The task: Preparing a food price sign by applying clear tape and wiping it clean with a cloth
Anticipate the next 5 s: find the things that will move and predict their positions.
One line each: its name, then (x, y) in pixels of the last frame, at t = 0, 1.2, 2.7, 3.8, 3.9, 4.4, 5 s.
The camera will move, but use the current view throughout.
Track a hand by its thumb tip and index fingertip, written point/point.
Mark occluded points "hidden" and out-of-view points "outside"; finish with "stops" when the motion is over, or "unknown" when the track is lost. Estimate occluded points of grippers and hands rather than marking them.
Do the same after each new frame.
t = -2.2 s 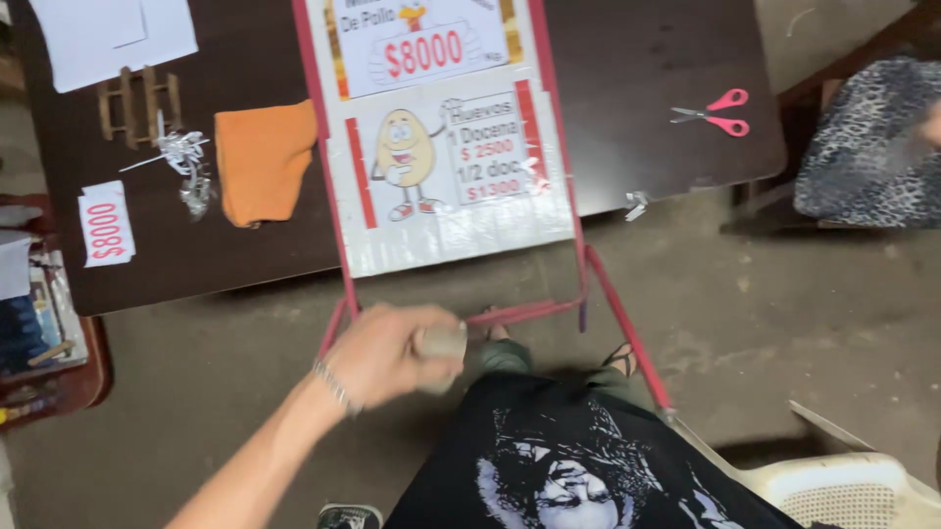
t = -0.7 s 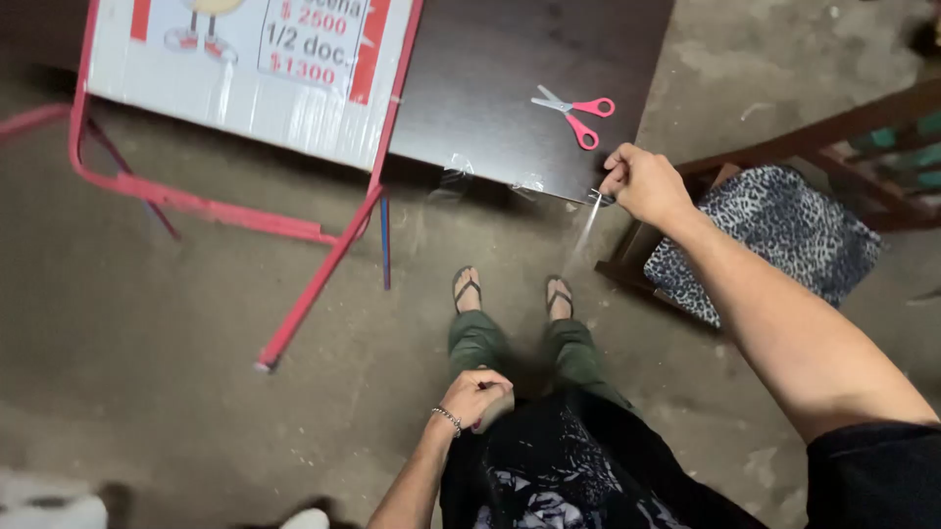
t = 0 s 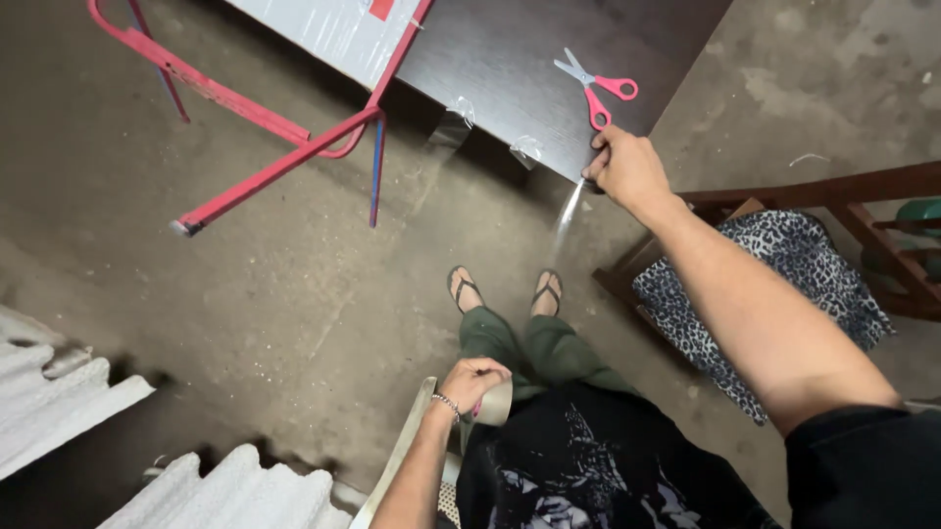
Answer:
roll of clear tape: (493, 401) (491, 406) (485, 403) (481, 408) (489, 397) (589, 278) (675, 165)
pink-handled scissors: (597, 87) (588, 90) (536, 377) (613, 87) (612, 60) stops
strip of clear tape: (565, 228) hidden (562, 229) (572, 201) stops
left hand: (509, 380)/(512, 377) (508, 375)/(508, 376) (508, 379)/(508, 369) (489, 379)/(496, 375) (492, 369)/(499, 366) (583, 255)/(584, 247) (642, 150)/(635, 139)
right hand: (593, 171)/(593, 153) (598, 114)/(613, 90) (548, 401)/(537, 385) (629, 104)/(634, 96) (624, 71)/(632, 67) (594, 302)/(587, 286) (678, 175)/(676, 176)

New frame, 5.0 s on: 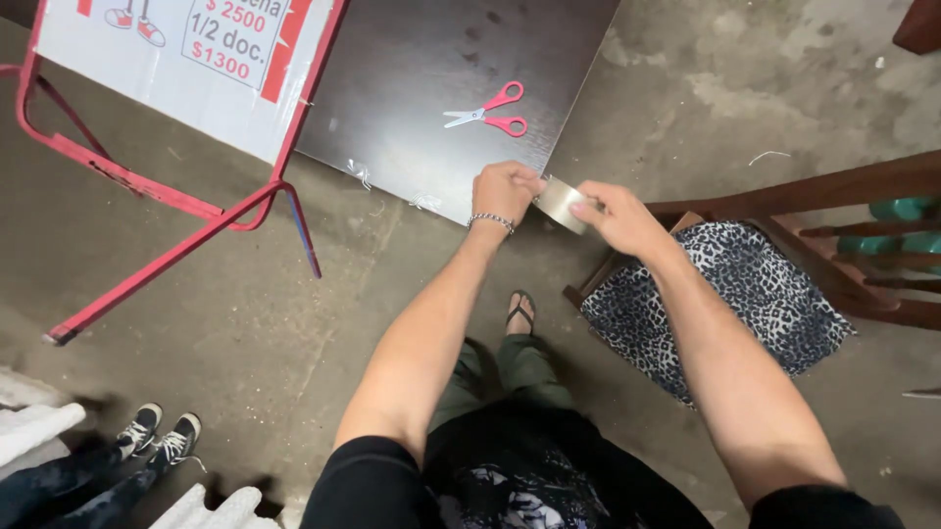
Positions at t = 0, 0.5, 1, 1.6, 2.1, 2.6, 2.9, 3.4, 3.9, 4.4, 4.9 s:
strip of clear tape: (518, 228) (518, 228) (518, 228) (518, 228) (518, 228) (516, 234) (513, 235) (501, 284) (508, 296) (506, 299) (342, 339)
left hand: (543, 187)/(537, 177) (539, 177)/(523, 169) (539, 168)/(513, 154) (484, 346)/(464, 355) (402, 397)/(392, 403) (401, 371)/(392, 368) (407, 360)/(399, 356) (453, 337)/(450, 309) (459, 349)/(462, 351) (438, 409)/(446, 409) (182, 487)/(165, 427)
right hand: (574, 211)/(573, 211) (574, 195)/(570, 198) (572, 200)/(566, 200) (609, 196)/(607, 187) (497, 255)/(512, 227) (509, 242)/(510, 234) (514, 242)/(510, 237) (461, 340)/(461, 324) (476, 346)/(471, 331) (451, 433)/(431, 385) (75, 523)/(92, 500)

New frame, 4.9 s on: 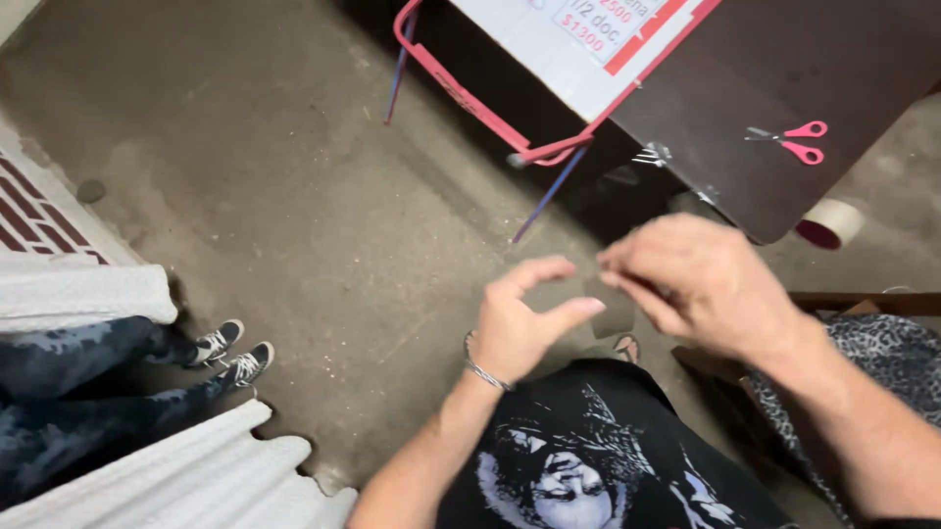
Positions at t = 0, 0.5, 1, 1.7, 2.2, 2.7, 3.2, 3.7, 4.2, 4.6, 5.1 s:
strip of clear tape: (594, 287) (503, 93) (521, 18) outside outside outside outside outside outside stops
left hand: (602, 315)/(575, 267) (435, 227)/(448, 219) (344, 71)/(342, 78) outside outside outside outside outside outside stops
right hand: (609, 285)/(607, 277) outside outside outside outside outside outside outside outside stops

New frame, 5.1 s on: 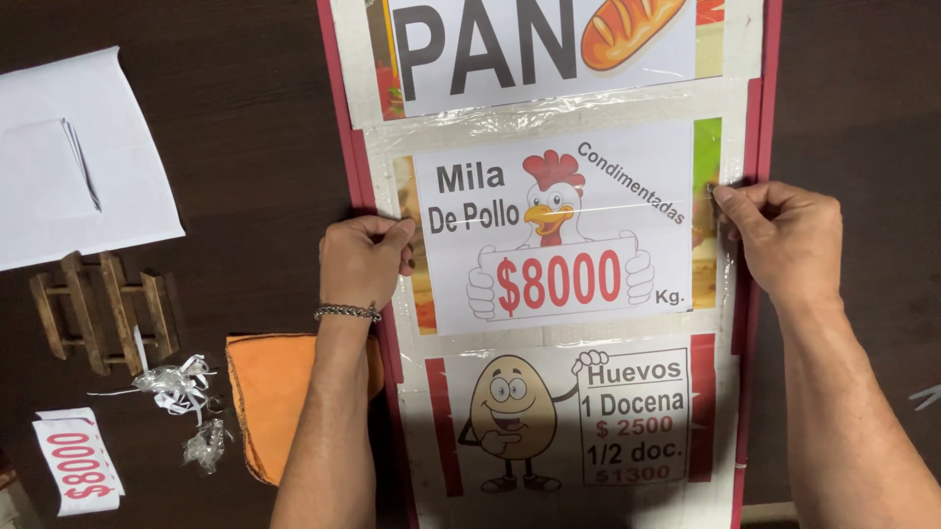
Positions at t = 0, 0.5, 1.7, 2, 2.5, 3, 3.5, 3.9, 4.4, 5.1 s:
left hand: (411, 224)/(416, 243) (410, 221)/(416, 242) (416, 218)/(393, 243) (419, 221)/(372, 228) (555, 206)/(567, 87) (528, 235)/(561, 109) (467, 262)/(497, 131) (477, 302)/(475, 156) (616, 341)/(631, 215) (694, 361)/(724, 233)
right hand: (720, 188)/(727, 221) (716, 186)/(720, 215) (709, 183)/(720, 204) (709, 182)/(720, 200) (708, 186)/(725, 201) (711, 189)/(726, 207) (712, 191)/(727, 206) (710, 190)/(724, 204) (708, 185)/(721, 201) (779, 186)/(785, 182)

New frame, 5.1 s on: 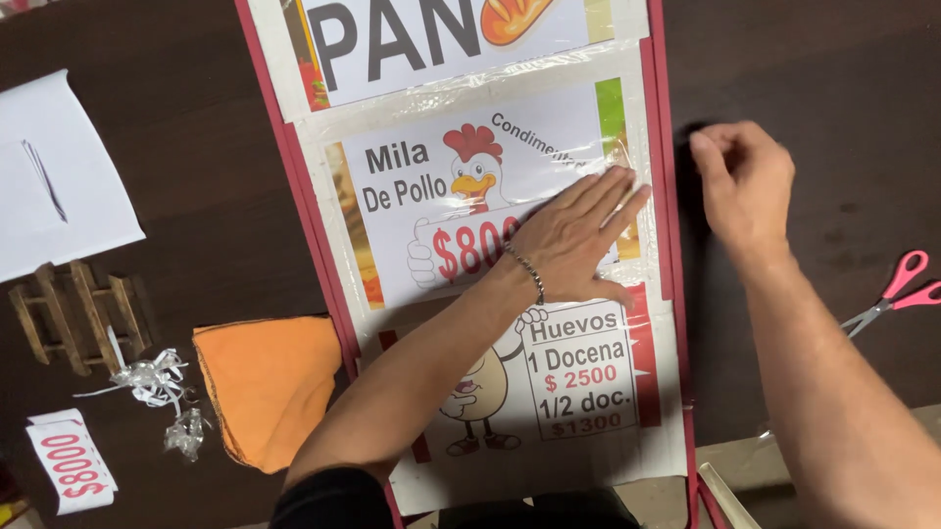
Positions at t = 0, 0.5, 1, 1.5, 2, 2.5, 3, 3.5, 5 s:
orange cloth: (266, 385) (266, 385) (266, 385) (266, 385) (266, 385) (266, 385) (266, 385) (266, 385) (433, 247)
left hand: (630, 313)/(642, 190) (621, 256)/(580, 155) (652, 249)/(583, 163) (653, 257)/(617, 179) (674, 264)/(630, 165) (507, 251)/(414, 198) (457, 254)/(365, 221) (567, 269)/(489, 217) (491, 219)/(460, 172)
right hand: (691, 142)/(697, 138) (646, 215)/(675, 166) (659, 206)/(675, 166) (664, 203)/(672, 167) (660, 205)/(669, 169) (667, 201)/(674, 164) stops

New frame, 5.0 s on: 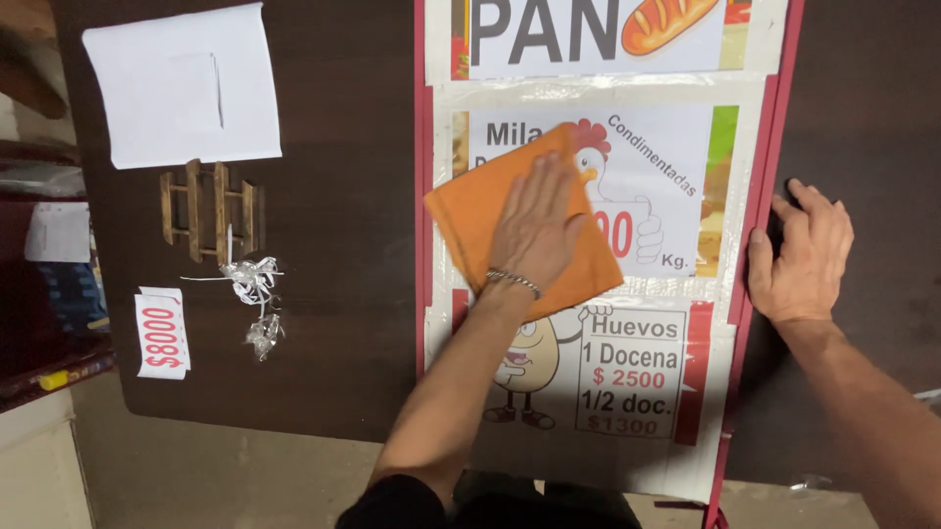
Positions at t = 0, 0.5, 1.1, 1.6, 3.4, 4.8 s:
orange cloth: (522, 223) (486, 218) (603, 171) (636, 170) (525, 208) (415, 212)
left hand: (579, 212)/(562, 163) (515, 208)/(540, 171) (602, 195)/(662, 197) (642, 210)/(697, 211) (571, 214)/(581, 157) (446, 210)/(472, 177)
right hand: (759, 231)/(777, 198) (758, 227)/(773, 200) (757, 230)/(768, 203) (745, 231)/(758, 205) (752, 227)/(764, 203) (755, 230)/(770, 203)

